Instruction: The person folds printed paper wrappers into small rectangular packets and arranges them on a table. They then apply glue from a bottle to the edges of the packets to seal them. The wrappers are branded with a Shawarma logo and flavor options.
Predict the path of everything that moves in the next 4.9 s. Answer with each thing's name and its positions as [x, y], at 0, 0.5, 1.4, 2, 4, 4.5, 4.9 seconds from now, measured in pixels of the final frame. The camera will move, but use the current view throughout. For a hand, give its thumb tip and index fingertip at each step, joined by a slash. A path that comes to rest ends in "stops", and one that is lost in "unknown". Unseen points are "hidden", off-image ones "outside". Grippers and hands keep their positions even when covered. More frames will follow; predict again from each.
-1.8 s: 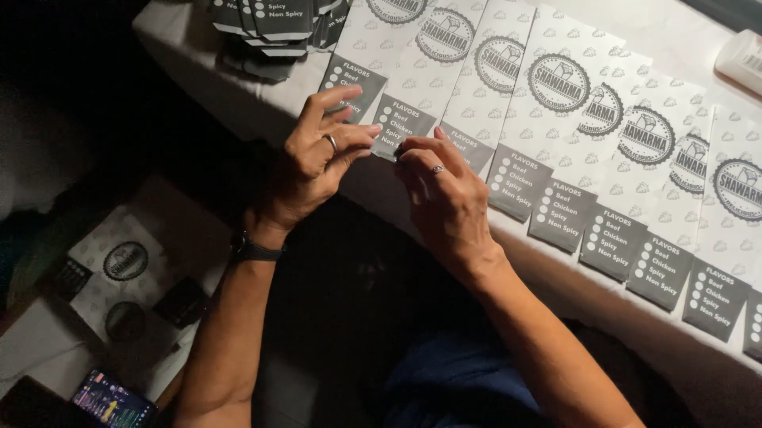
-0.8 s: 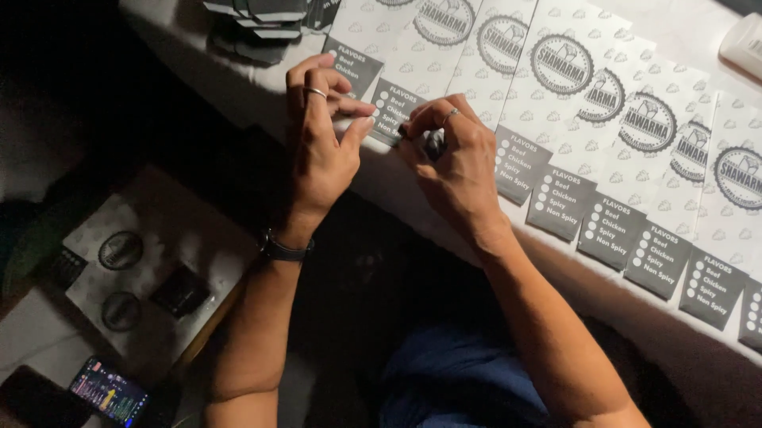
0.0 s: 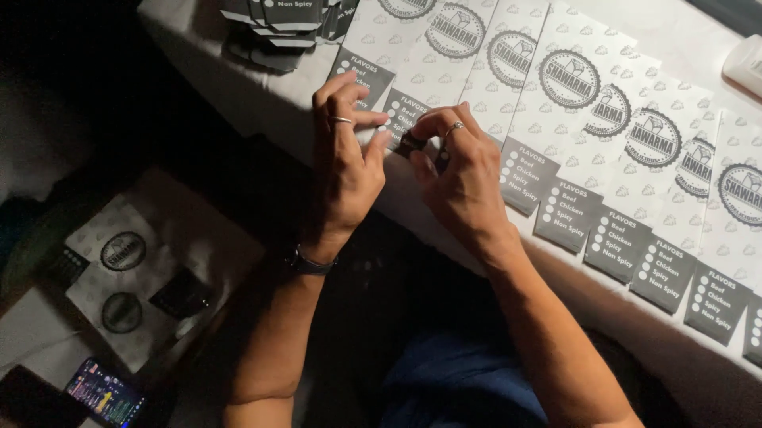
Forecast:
left hand: [390, 134]/[373, 98] [321, 118]/[327, 83] [326, 100]/[322, 101] [333, 101]/[299, 74] unknown
right hand: [424, 155]/[420, 139] [353, 122]/[351, 111] [364, 120]/[353, 128] [365, 115]/[369, 117] unknown

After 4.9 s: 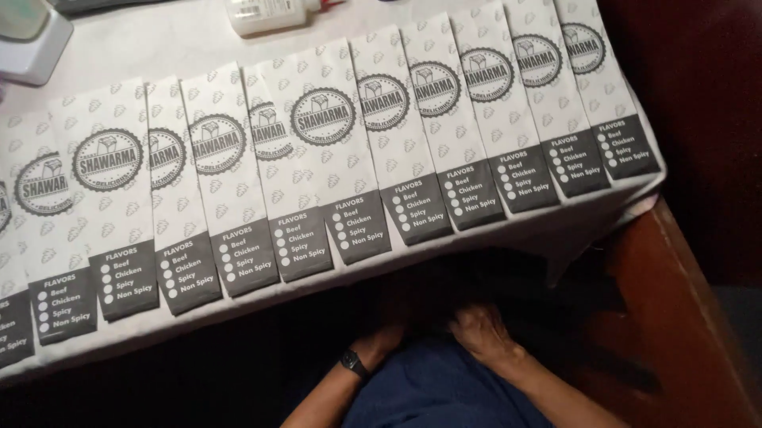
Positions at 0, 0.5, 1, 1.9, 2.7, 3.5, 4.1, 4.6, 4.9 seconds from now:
bunch of folded shawarma wrappers: [298, 172] [298, 172] [298, 172] [340, 138] [329, 140] [337, 131] [356, 119] [347, 89] [327, 75]
left hand: [392, 316]/[398, 295] [406, 322]/[413, 298] [16, 267]/outside [146, 187]/[90, 180] [277, 166]/[198, 160] [290, 181]/[222, 152] [295, 148]/[212, 140] [269, 157]/[244, 121] [207, 135]/[264, 97]

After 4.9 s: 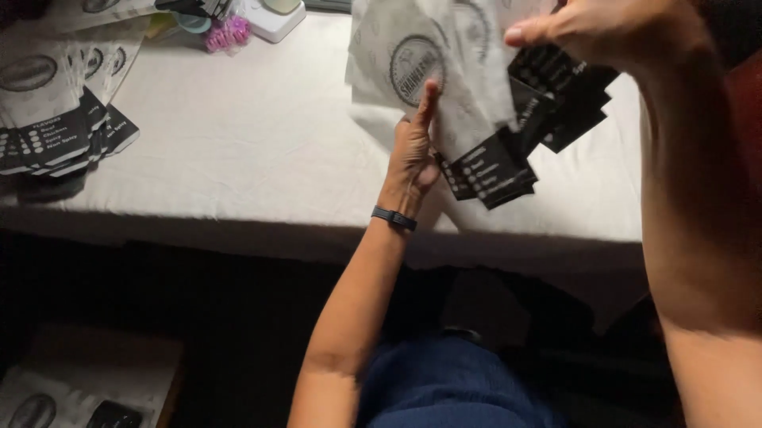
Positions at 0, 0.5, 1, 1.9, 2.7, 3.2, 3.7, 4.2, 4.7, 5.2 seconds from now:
bunch of folded shawarma wrappers: [464, 95] [436, 111] [436, 112] [405, 131] [460, 149] [455, 151] [454, 152] stops
left hand: [435, 86]/[446, 85] [435, 103]/[437, 109] [444, 103]/[445, 109] [345, 138]/[332, 116] [416, 159]/[391, 89] [413, 155]/[387, 95] [406, 141]/[386, 101] [387, 133]/[381, 110] [371, 131]/[372, 113] [382, 127]/[378, 105]
right hand: [504, 38]/[510, 48] [533, 23]/[543, 16] [483, 86]/[504, 122] [501, 156]/[471, 119] [602, 136]/[586, 114] [563, 162]/[563, 150] [562, 166]/[566, 159] [569, 162]/[573, 161] [551, 175]/[560, 161] [556, 180]/[565, 160]

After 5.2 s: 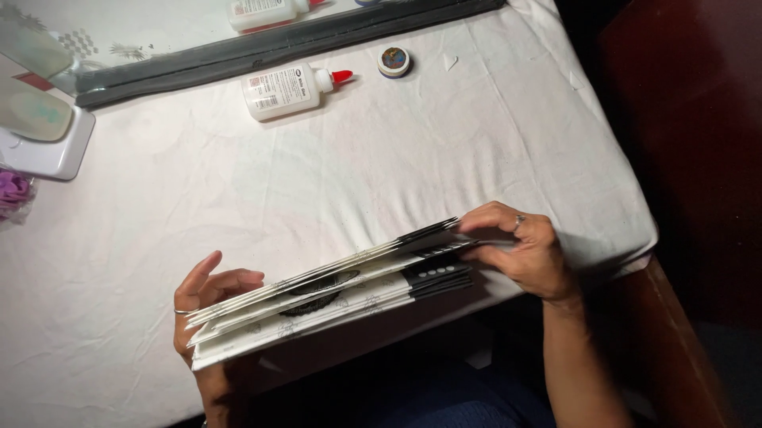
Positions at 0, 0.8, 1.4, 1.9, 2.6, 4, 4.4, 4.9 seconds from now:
bunch of folded shawarma wrappers: [330, 291] [328, 290] [328, 293] [328, 291] [326, 287] [322, 282] stops
left hand: [228, 296]/[216, 257] [248, 294]/[217, 256] [218, 298]/[217, 260] [227, 295]/[217, 258] [230, 294]/[217, 257] [243, 290]/[217, 257] [262, 296]/[218, 254] [253, 290]/[223, 261]
right hand: [459, 253]/[461, 232] [456, 228]/[458, 222] [466, 251]/[467, 245] [464, 248]/[469, 240] [472, 252]/[474, 249] [456, 251]/[466, 239] [463, 246]/[466, 241] [455, 241]/[457, 234]

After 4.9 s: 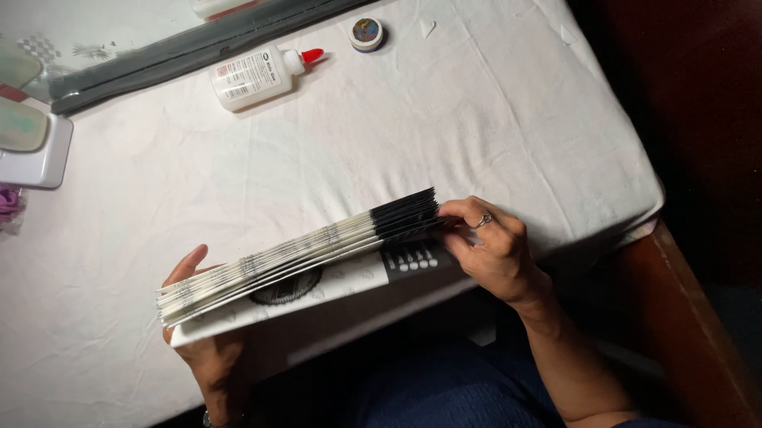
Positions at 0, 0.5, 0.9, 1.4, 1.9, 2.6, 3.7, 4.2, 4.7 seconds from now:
bunch of folded shawarma wrappers: [304, 265] [306, 260] [307, 261] [310, 273] [320, 285] [324, 279] outside outside outside
left hand: [238, 283]/[207, 257] [261, 287]/[222, 262] [262, 288]/[214, 256] [256, 289]/[205, 253] [230, 292]/[207, 254] [227, 292]/[220, 255] outside outside outside
right hand: [443, 221]/[442, 213] [461, 230]/[453, 216] [454, 227]/[449, 215] [446, 229]/[423, 200] [440, 258]/[438, 172] [464, 249]/[434, 215] outside [377, 365]/[350, 368] outside

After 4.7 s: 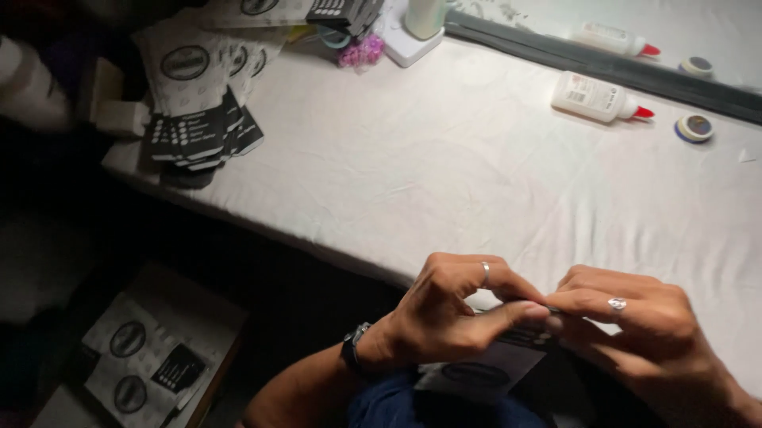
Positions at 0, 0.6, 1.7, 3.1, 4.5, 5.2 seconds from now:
bunch of folded shawarma wrappers: [488, 357] [536, 347] [538, 213] hidden hidden hidden
loose pile of shawarma wrappers: [200, 95] [200, 95] [200, 95] [205, 95] [300, 140] [300, 140]
small stack of unfolded shawarma wrappers: hidden hidden hidden [265, 119] [525, 190] [525, 190]
single shawarma wrapper: hidden hidden hidden hidden [671, 235] [692, 241]
left hand: [545, 326]/[547, 300] [558, 339]/[564, 328] [445, 192]/[472, 171] [307, 137]/[270, 108] [615, 274]/[642, 249] [633, 312]/[648, 275]
right hand: [556, 327]/[538, 316] [584, 343]/[569, 343] [635, 255]/[648, 245] unknown

